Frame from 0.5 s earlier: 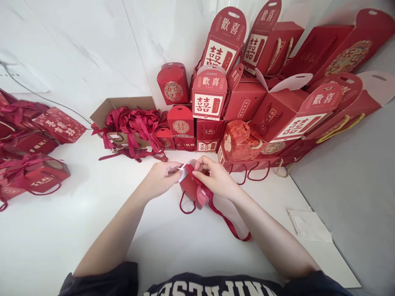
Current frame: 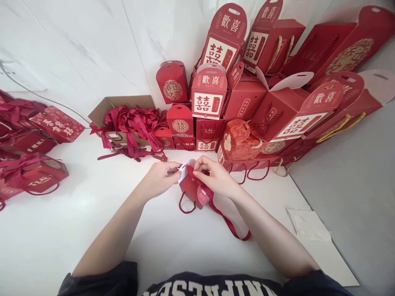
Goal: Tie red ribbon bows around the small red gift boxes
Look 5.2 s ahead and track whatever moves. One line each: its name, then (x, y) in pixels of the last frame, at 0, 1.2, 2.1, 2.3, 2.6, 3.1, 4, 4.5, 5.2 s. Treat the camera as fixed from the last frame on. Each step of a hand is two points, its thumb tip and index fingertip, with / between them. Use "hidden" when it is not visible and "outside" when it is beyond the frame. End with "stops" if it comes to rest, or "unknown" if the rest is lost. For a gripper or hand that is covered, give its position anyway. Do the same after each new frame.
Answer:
left hand: (182, 173)/(185, 179) (188, 176)/(191, 173) (187, 173)/(192, 169) (186, 171)/(192, 170) (187, 173)/(190, 174) (187, 175)/(192, 173) (191, 168)/(195, 169) (190, 167)/(190, 168) (184, 171)/(184, 177)
right hand: (196, 174)/(197, 173) (197, 175)/(190, 176) (198, 174)/(186, 171) (199, 172)/(189, 171) (198, 174)/(189, 176) (198, 175)/(188, 178) (199, 176)/(191, 181) stops

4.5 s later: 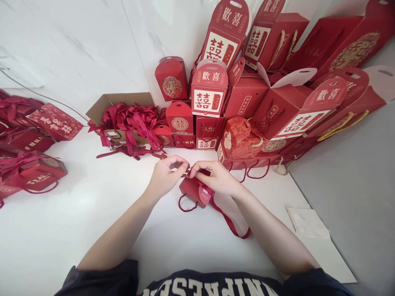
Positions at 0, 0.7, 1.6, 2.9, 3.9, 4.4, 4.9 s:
small red gift box with cord handles: (195, 188) (196, 190) (198, 188) (207, 193) stops
red satin ribbon: (227, 219) (228, 218) (218, 203) (218, 179) (207, 162) (203, 162) (205, 165)
left hand: (189, 165)/(190, 167) (184, 169)/(183, 175) (195, 182)/(192, 174) (182, 181)/(183, 191) (215, 151)/(213, 142) (210, 148)/(211, 146) (212, 149)/(211, 149)
right hand: (198, 173)/(190, 179) (198, 176)/(192, 181) (219, 190)/(216, 198) (243, 157)/(248, 154) (220, 145)/(226, 135) (218, 147)/(222, 137) (219, 143)/(217, 147)

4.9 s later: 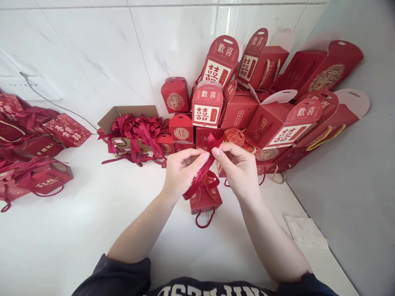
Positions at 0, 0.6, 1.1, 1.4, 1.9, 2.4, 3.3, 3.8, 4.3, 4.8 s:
red satin ribbon: (203, 169) (211, 157) (215, 159) (222, 156) (220, 158) (222, 157) (210, 181) (216, 183) (217, 182) (213, 183)
left hand: (209, 155)/(209, 156) (203, 188)/(213, 180) (209, 198)/(214, 180) (209, 200)/(216, 183) (212, 198)/(213, 187) (211, 196)/(214, 195) (211, 196)/(211, 198) (211, 196)/(213, 196) (211, 196)/(212, 197) (211, 197)/(211, 199)
right hand: (215, 150)/(213, 154) (222, 131)/(224, 138) (227, 132)/(228, 138) (238, 128)/(239, 136) (234, 130)/(236, 139) (237, 129)/(236, 138) (211, 189)/(206, 184) (226, 177)/(224, 177) (232, 188)/(230, 183) (210, 184)/(207, 182)

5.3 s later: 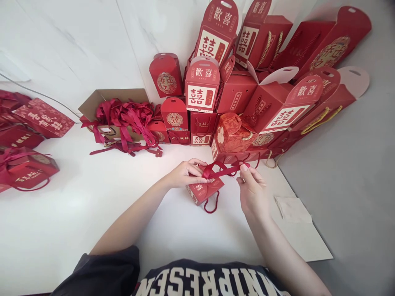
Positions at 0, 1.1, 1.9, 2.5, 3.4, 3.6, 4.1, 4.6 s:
red satin ribbon: (215, 173) (201, 175) (205, 177) (200, 183) (209, 186) (209, 185) (208, 184) (208, 181)
left hand: (206, 182)/(208, 184) (208, 183)/(204, 183) (205, 184)/(203, 185) (202, 186)/(206, 184) (199, 182)/(202, 181) stops
right hand: (243, 167)/(243, 167) (208, 168)/(208, 174) (212, 178)/(208, 177) (218, 192)/(202, 190) (206, 178)/(201, 180) (208, 177)/(202, 178) (211, 178)/(203, 172) (209, 175)/(205, 175)

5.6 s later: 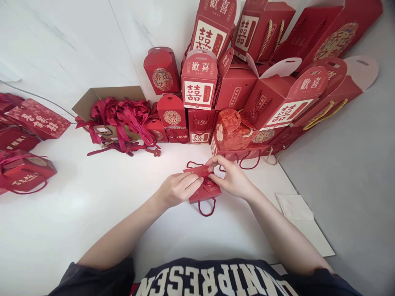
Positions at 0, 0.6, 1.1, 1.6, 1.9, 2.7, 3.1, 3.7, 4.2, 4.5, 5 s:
red satin ribbon: (207, 178) (222, 173) (213, 179) (203, 180) (203, 180) (202, 184) (201, 182) (201, 180) stops
left hand: (198, 181)/(202, 182) (198, 182)/(204, 182) (197, 182)/(204, 182) (198, 184)/(190, 186) (193, 182)/(186, 184) (184, 192)/(181, 192) (184, 191)/(180, 192) (202, 179)/(201, 180) (205, 186)/(205, 176) (204, 187)/(206, 180) (204, 181)/(201, 177)
right hand: (213, 175)/(208, 168) (247, 171)/(239, 161) (215, 164)/(217, 179) (214, 175)/(220, 179) (219, 174)/(228, 180) (217, 178)/(227, 184) (216, 178)/(224, 184) (215, 179)/(222, 184) (218, 182)/(214, 183) (205, 182)/(198, 177) (206, 174)/(204, 170)

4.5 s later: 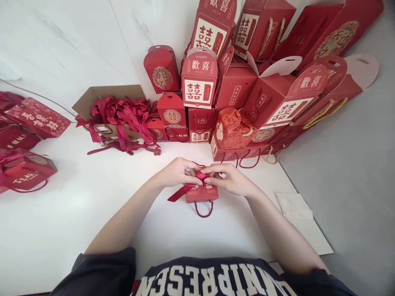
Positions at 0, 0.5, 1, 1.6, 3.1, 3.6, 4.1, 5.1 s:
left hand: (203, 185)/(206, 178) (204, 179)/(201, 175) (203, 182)/(193, 176) (203, 174)/(195, 174) (197, 179)/(193, 179) (193, 178)/(190, 182) (185, 178)/(182, 179) (182, 179)/(191, 187)
right hand: (204, 181)/(198, 175) (205, 172)/(203, 169) (202, 180)/(200, 175) (206, 178)/(202, 184) (203, 181)/(202, 179) (206, 177)/(206, 179) (213, 176)/(215, 178) (213, 171)/(211, 173)

